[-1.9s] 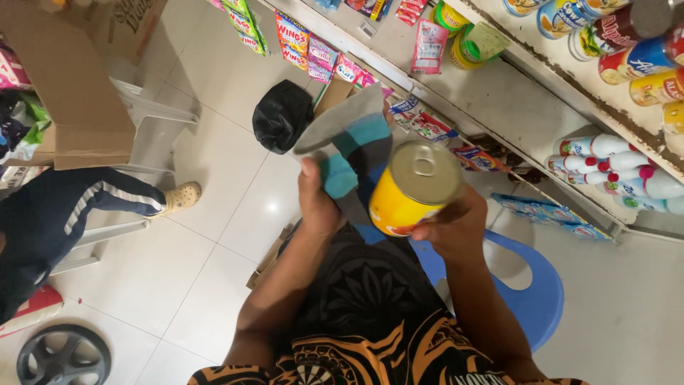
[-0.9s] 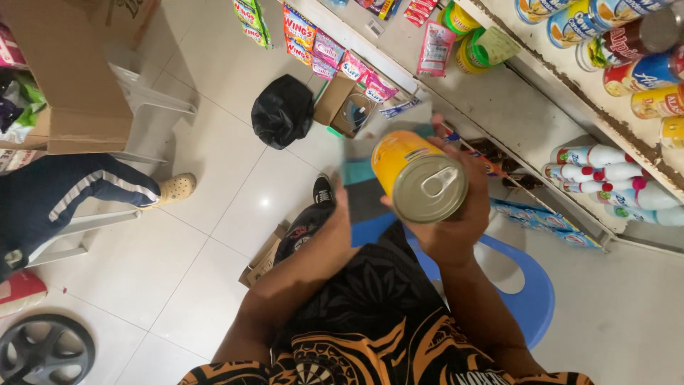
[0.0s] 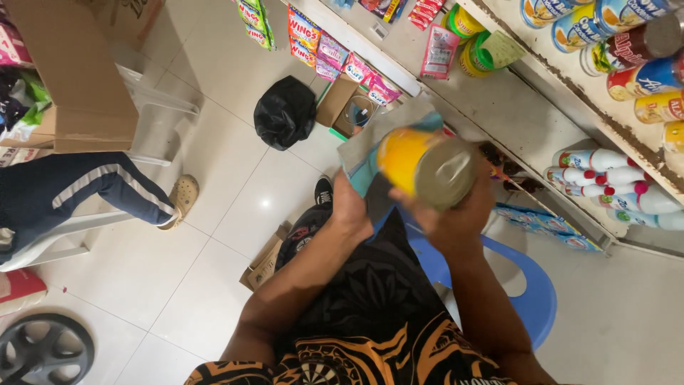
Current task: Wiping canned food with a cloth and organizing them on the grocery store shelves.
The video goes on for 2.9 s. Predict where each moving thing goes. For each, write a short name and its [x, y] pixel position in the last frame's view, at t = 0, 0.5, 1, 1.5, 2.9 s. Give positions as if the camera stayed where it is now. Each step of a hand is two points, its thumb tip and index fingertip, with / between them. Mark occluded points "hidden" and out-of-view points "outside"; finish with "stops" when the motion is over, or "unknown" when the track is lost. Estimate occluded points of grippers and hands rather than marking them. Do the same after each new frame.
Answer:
yellow pull-tab can: [426, 167] [439, 160] [467, 174] [493, 178] outside
grey and teal striped cloth: [372, 166] [378, 192] [401, 183] [446, 178] hidden
left hand: [377, 162]/[369, 144] [382, 162]/[390, 148] [403, 159]/[420, 155] [453, 145]/[453, 151] unknown
right hand: [392, 193]/[450, 143] [397, 180]/[467, 136] [435, 209]/[501, 157] [458, 203]/[525, 162] outside

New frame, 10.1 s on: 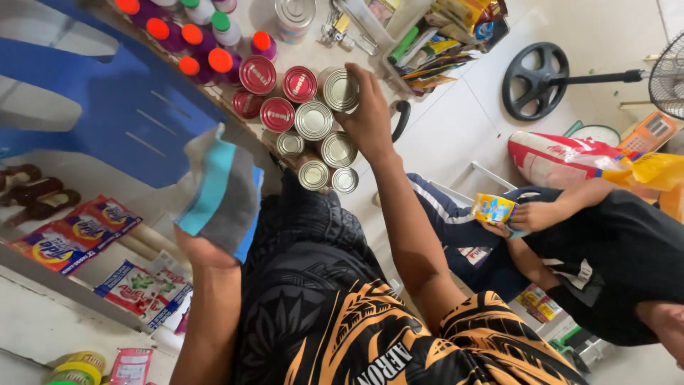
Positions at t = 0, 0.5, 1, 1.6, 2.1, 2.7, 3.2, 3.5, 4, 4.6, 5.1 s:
red corned beef can: [340, 90] [342, 128] [137, 314] outside outside outside outside outside outside outside outside
right hand: [337, 115]/[348, 65] [328, 155]/[375, 95] [149, 342]/[100, 284] outside outside outside outside outside outside outside outside

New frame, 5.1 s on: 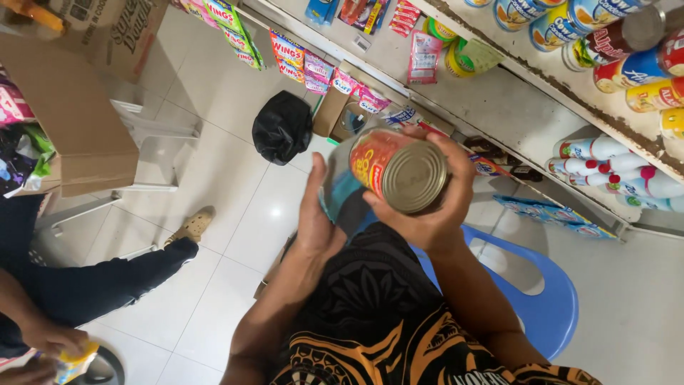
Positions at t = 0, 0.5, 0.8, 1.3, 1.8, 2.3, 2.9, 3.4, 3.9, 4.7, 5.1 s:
grey and teal striped cloth: [342, 192] [344, 187] [342, 188] [354, 196] [357, 175] [384, 155] [413, 160] [410, 169] [404, 153] [371, 155] [387, 178]
red corned beef can: [398, 170] [412, 163] [403, 178] [418, 168] [415, 164] [409, 180] [429, 182] [429, 190] [413, 192] [387, 210] [436, 172]
left hand: [308, 150]/[362, 147] [303, 156]/[357, 145] [300, 156]/[354, 144] [319, 164]/[360, 157] [326, 176]/[349, 164] [391, 198]/[407, 152] [404, 199]/[421, 168] [386, 197]/[421, 168] [365, 179]/[386, 167] [315, 175]/[360, 160] [374, 201]/[398, 159]
right hand: [365, 199]/[433, 139] [374, 186]/[447, 127] [366, 202]/[434, 139] [379, 192]/[450, 129] [380, 173]/[438, 127] [377, 170]/[413, 130] [385, 182]/[421, 137] [388, 197]/[431, 153] [376, 217]/[429, 152] [357, 258]/[400, 164] [395, 201]/[467, 126]

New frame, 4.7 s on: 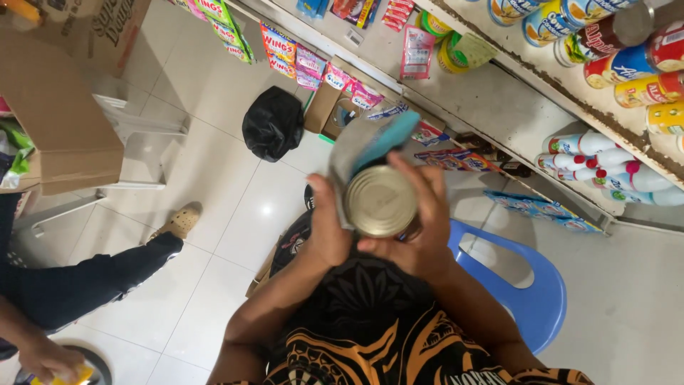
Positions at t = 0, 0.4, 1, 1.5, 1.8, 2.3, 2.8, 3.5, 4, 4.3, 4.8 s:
grey and teal striped cloth: [366, 148] [383, 170] [382, 159] [390, 165] [393, 173] [365, 158] [356, 160] [366, 167] [371, 165] [368, 174] [379, 179]
red corned beef can: [383, 202] [433, 164] [429, 166] [433, 166] [436, 172] [406, 159] [399, 165] [409, 165] [413, 167] [403, 172] [407, 162]
left hand: [309, 167]/[355, 153] [370, 193]/[393, 150] [379, 190]/[403, 179] [368, 198]/[398, 167] [368, 193]/[398, 173] [386, 197]/[374, 141] [381, 204]/[368, 149] [375, 201]/[377, 155] [384, 195]/[369, 140] [374, 195]/[381, 148] [408, 212]/[382, 130]
right hand: [353, 252]/[395, 156] [392, 193]/[463, 117] [390, 192]/[457, 127] [394, 191]/[458, 134] [398, 194]/[458, 136] [374, 199]/[418, 117] [379, 199]/[411, 123] [399, 198]/[441, 124] [409, 199]/[445, 129] [403, 207]/[434, 129] [424, 189]/[430, 118]

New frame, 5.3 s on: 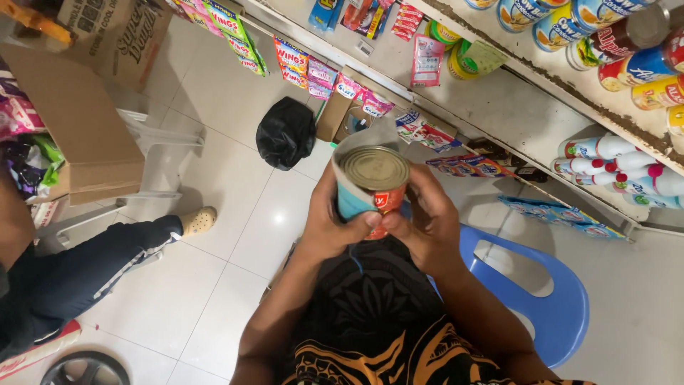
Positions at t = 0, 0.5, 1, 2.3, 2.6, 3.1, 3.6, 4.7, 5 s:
grey and teal striped cloth: [354, 192] [356, 196] [365, 187] [353, 193] [353, 195] [336, 183] [340, 187] [345, 177] [358, 182]
red corned beef can: [375, 183] [376, 181] [379, 163] [394, 180] [394, 180] [377, 190] [383, 198] [377, 202] [413, 167]
left hand: [381, 218]/[367, 154] [387, 217]/[370, 158] [346, 196]/[349, 140] [330, 218]/[348, 163] [322, 202]/[350, 166] [314, 194]/[353, 174] [333, 208]/[354, 167] [324, 210]/[363, 145] [349, 221]/[377, 160]
right hand: [376, 220]/[391, 163] [388, 211]/[406, 160] [403, 193]/[402, 151] [368, 221]/[406, 161] [364, 221]/[402, 160] [354, 240]/[394, 162] [364, 251]/[396, 169] [357, 250]/[386, 173] [394, 214]/[427, 153]

